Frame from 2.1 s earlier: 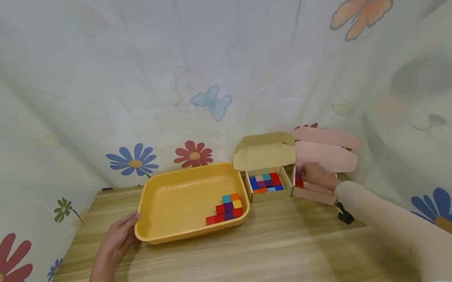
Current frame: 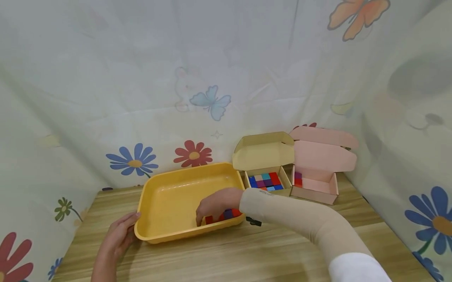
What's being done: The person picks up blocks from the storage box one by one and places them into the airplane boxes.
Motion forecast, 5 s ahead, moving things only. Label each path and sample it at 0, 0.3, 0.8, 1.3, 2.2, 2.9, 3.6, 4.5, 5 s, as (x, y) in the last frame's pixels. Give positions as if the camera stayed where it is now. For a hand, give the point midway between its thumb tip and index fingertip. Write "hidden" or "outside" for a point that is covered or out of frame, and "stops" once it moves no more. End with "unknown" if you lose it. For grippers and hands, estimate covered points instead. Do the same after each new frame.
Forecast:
red wooden cube: (209, 220) (208, 221) (208, 220) (209, 215) (253, 186) (303, 169) (306, 175) stops
right hand: (204, 224) (206, 223) (206, 224) (206, 219) (247, 189) (296, 172) (297, 179) (296, 177) (295, 176)

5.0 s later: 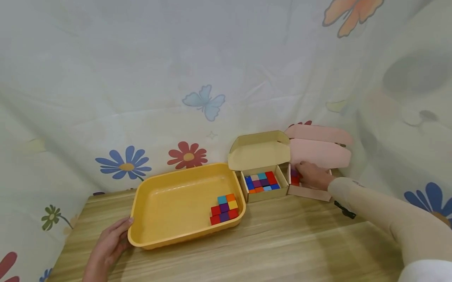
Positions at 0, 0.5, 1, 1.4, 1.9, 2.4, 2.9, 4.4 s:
teal wooden cube: (222, 200) (222, 200) (222, 200) (222, 200) (222, 200) (220, 200) (218, 200) (253, 176)
right hand: (291, 176) (289, 174) (242, 180) (215, 186) (213, 195) (214, 202) (214, 203) (246, 180)

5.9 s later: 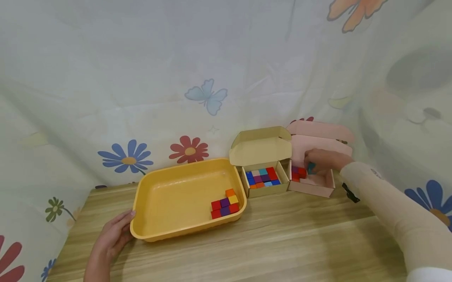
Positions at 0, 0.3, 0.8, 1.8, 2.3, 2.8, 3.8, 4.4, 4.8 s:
right hand: (302, 172) (302, 173) (301, 174) (297, 172) (269, 171) (223, 185) (209, 207) stops

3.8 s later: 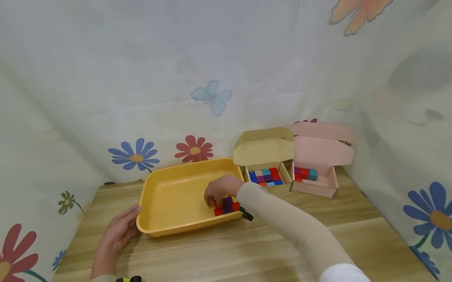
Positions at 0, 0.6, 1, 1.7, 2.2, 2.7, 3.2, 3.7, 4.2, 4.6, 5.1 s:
red wooden cube: (215, 203) (216, 204) (216, 202) (223, 192) (238, 185) (263, 178) (296, 170) (319, 168) (319, 174) hidden hidden
right hand: (212, 205) (215, 205) (213, 203) (220, 194) (233, 188) (257, 181) (289, 174) (313, 170) (311, 175) stops

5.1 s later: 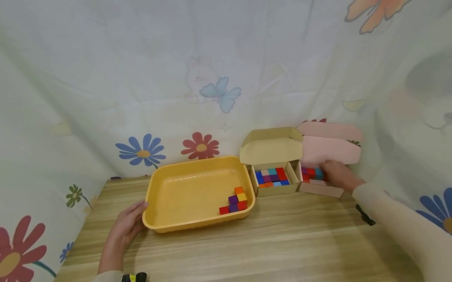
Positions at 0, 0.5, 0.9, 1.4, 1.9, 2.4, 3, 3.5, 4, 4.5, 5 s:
red wooden cube: (224, 210) (224, 210) (224, 210) (224, 210) (222, 209) (221, 209) (226, 199) (234, 190) (255, 178) (288, 167) (309, 164)
right hand: (314, 174) (276, 169) (235, 187) (220, 211) (219, 212) (220, 212) (223, 201) (229, 193) (250, 181) (280, 172) (302, 171)

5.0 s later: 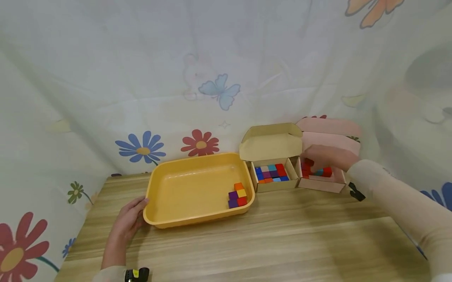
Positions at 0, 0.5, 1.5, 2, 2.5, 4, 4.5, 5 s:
red wooden cube: (309, 162) (310, 167) (309, 173) (310, 173) stops
right hand: (301, 169) (304, 172) (301, 174) (301, 171) (301, 169) (226, 181) (228, 187) (228, 190)

